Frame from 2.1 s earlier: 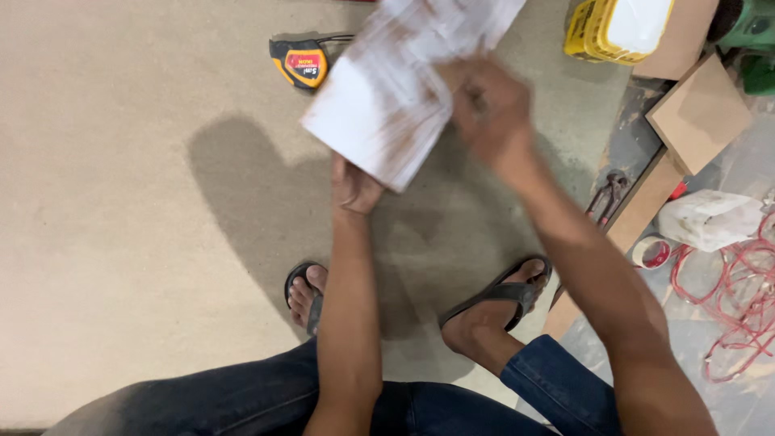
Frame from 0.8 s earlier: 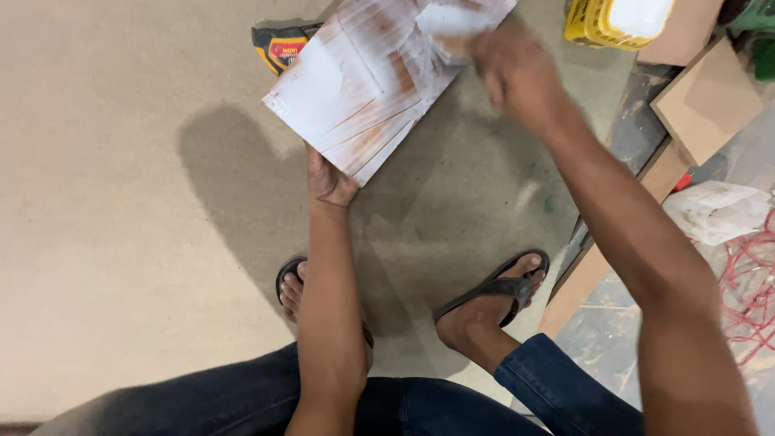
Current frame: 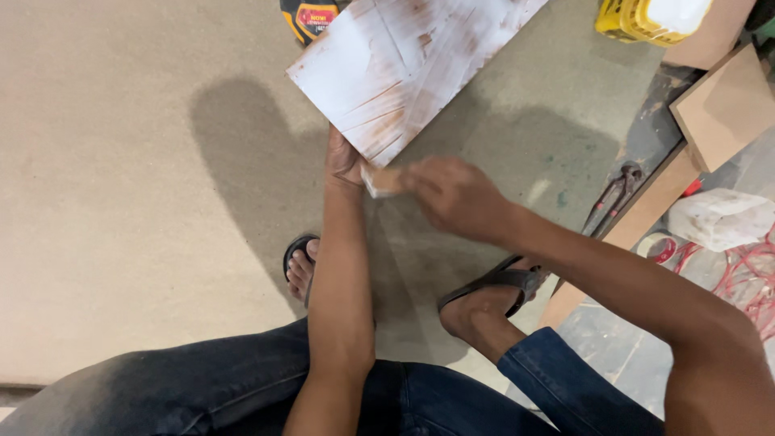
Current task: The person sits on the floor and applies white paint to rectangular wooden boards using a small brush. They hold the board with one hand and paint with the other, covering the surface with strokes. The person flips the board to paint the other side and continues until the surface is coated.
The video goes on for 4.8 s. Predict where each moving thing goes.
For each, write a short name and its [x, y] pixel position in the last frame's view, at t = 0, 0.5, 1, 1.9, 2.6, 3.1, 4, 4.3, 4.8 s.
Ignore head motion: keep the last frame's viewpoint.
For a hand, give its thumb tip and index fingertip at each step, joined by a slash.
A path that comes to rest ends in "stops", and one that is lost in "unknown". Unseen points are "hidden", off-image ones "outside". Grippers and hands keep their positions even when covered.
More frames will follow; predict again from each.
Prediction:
white-coated rectangular wooden board: [412, 58] [428, 46] [440, 44] [438, 57] [451, 49] [444, 54] [454, 48] [445, 51] [449, 57]
small flat brown spreader card: [384, 180] [382, 91] [404, 42] outside [429, 46] [366, 93] [347, 60] [331, 69] [288, 114]
left hand: [335, 109]/[370, 93] [343, 112]/[368, 93] [357, 119]/[381, 100] [355, 120]/[378, 105] [365, 124]/[385, 102] [362, 131]/[380, 108] stops
right hand: [429, 189]/[413, 170] [430, 77]/[418, 56] [414, 80]/[412, 52] outside [449, 65]/[444, 41] [395, 123]/[381, 102] [365, 106]/[352, 69] [350, 94]/[343, 68] [332, 149]/[321, 116]

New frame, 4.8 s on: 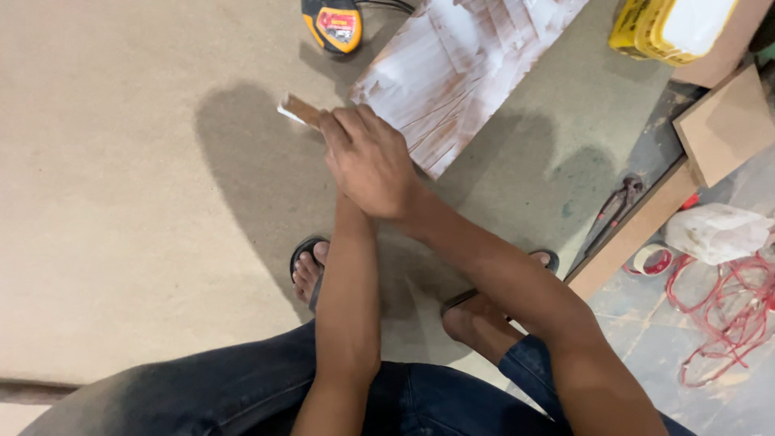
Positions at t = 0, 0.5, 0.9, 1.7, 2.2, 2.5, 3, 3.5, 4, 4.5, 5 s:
white-coated rectangular wooden board: [460, 63] [449, 72] [455, 71] [457, 67] [447, 67] [446, 65] [443, 72] [437, 70] [444, 70] [458, 67] [450, 69]
small flat brown spreader card: [302, 113] [510, 9] [485, 0] outside [476, 16] [505, 7] [513, 12] [487, 14] [457, 17] [317, 115] [621, 87]
left hand: [367, 129]/[382, 108] [364, 126]/[388, 108] [365, 124]/[389, 106] [362, 126]/[388, 107] [358, 122]/[384, 104] [359, 121]/[386, 105] [359, 123]/[383, 105] [357, 123]/[382, 105] [363, 124]/[388, 108] [357, 124]/[383, 104] [360, 110]/[401, 91]
right hand: [343, 151]/[335, 116] [508, 8]/[511, 2] [446, 7]/[451, 0] [459, 18]/outside [498, 41]/[488, 22] [506, 35]/[496, 16] [508, 38]/[504, 29] [499, 33]/[500, 22] [441, 55]/[441, 40] [356, 140]/[338, 109] [635, 95]/[633, 85]

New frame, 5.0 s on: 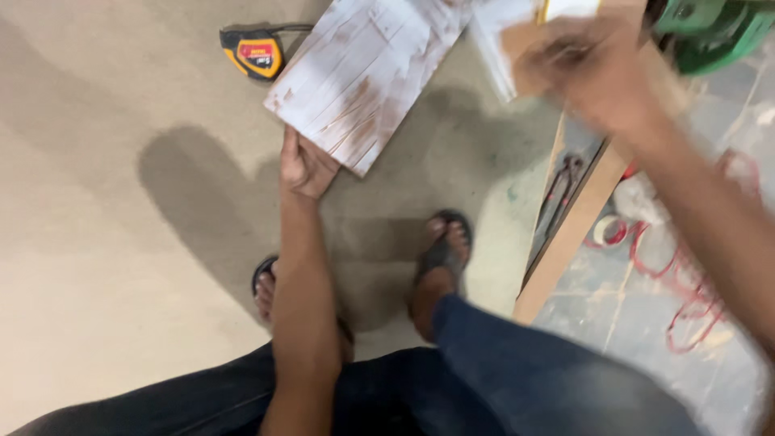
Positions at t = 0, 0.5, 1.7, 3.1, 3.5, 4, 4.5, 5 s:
white-coated rectangular wooden board: [369, 68] [383, 53] [380, 47] [387, 59] [402, 61] [408, 54] [409, 53] [402, 57]
small flat brown spreader card: [513, 56] outside hidden [353, 125] [389, 69] [385, 90] [412, 39] [319, 126]
left hand: [288, 120]/[328, 96] [293, 106]/[335, 87] [300, 104]/[334, 86] [313, 101]/[340, 86] [330, 108]/[354, 96] [333, 108]/[361, 98] [338, 114]/[366, 103] [326, 127]/[351, 116]
right hand: [527, 61]/[524, 52] outside unknown

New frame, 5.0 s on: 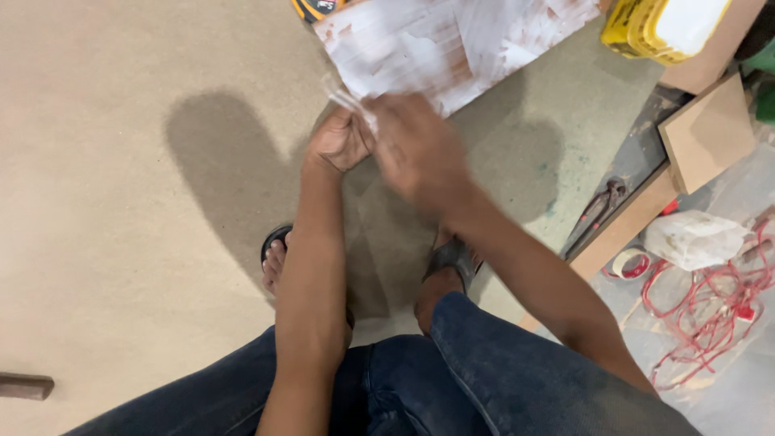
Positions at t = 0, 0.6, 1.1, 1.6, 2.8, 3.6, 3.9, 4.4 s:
white-coated rectangular wooden board: [451, 44] [447, 54] [476, 41] [484, 56] [466, 66] [468, 60] [463, 59] [458, 61]
small flat brown spreader card: [351, 104] [477, 63] [308, 38] [273, 97] outside outside outside [498, 37]
left hand: [352, 104]/[381, 96] [352, 90]/[388, 86] [356, 96]/[388, 91] [357, 107]/[384, 96] [365, 102]/[398, 100] [360, 97]/[392, 92] [355, 100]/[387, 93] [350, 95]/[386, 90]
right hand: [384, 133]/[377, 104] [482, 92]/[475, 76] [361, 77]/[350, 42] [326, 125]/[311, 88] [496, 4]/outside [477, 4]/outside [457, 26]/[454, 7] [514, 77]/[507, 45]

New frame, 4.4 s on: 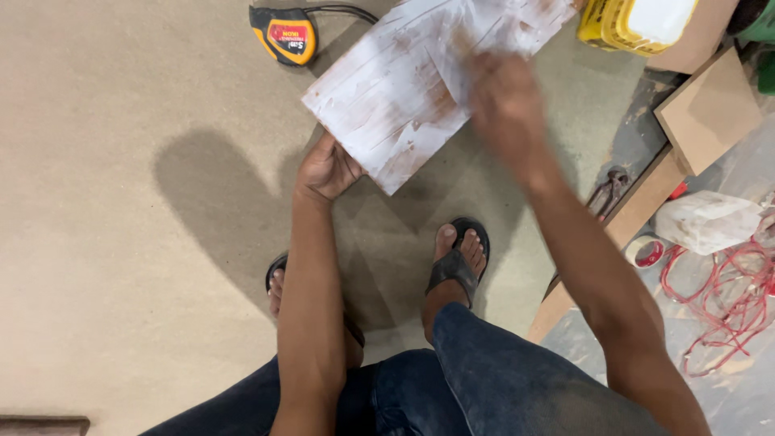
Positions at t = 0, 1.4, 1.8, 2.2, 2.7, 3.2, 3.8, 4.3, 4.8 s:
white-coated rectangular wooden board: [431, 75] [402, 47] [396, 44] [390, 45] [412, 31] [410, 42] [405, 62] [434, 28] [416, 29]
small flat brown spreader card: [460, 51] [502, 151] [474, 144] [541, 94] [631, 88] [718, 81] [577, 116] [476, 73] [443, 120]
left hand: [332, 121]/[368, 111] outside [363, 121]/[361, 121] [336, 124]/[356, 102] [375, 107]/[410, 98] [368, 153]/[400, 114] [415, 131]/[439, 127] [394, 81]/[429, 74] [374, 77]/[408, 68]
right hand: [483, 85]/[470, 57] [522, 154]/[515, 140] [493, 138]/[489, 133] [562, 105]/[557, 100] unknown

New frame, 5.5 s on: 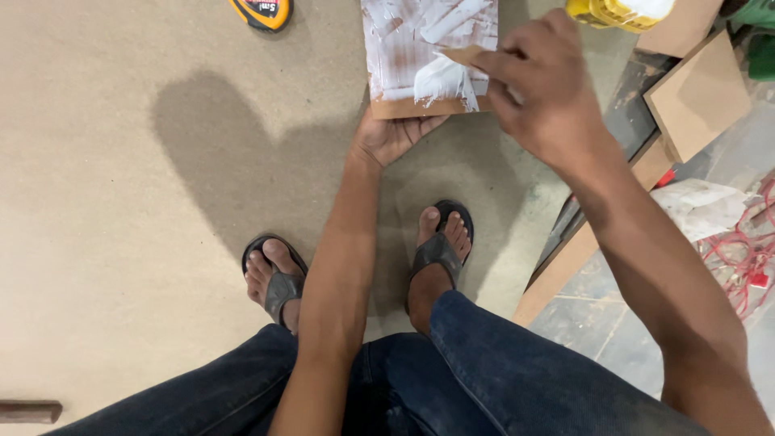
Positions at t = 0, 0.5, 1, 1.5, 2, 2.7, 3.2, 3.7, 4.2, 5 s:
white-coated rectangular wooden board: [429, 34] [434, 39] [431, 40] [444, 33] [448, 30] [463, 18] [470, 3] [418, 40] [406, 41] [396, 52]
small flat brown spreader card: [466, 57] [450, 81] [442, 79] [433, 77] [417, 100] [388, 90] [385, 70] [451, 49] [449, 119] [457, 131]
left hand: [393, 78]/[431, 76] [395, 80]/[429, 77] [400, 82]/[429, 77] [414, 83]/[436, 73] [416, 85]/[438, 82] [432, 88]/[446, 85] [435, 86]/[453, 84] [401, 80]/[431, 73] [390, 82]/[421, 76] [382, 87]/[405, 80]
right hand: [497, 81]/[488, 65] [466, 125]/[447, 103] [463, 55]/[439, 25] [454, 118]/[430, 90] [435, 141]/[415, 107] [411, 147]/[387, 116] [410, 127]/[386, 99] [480, 84]/[457, 59] [485, 129]/[453, 106] [492, 163]/[456, 140]

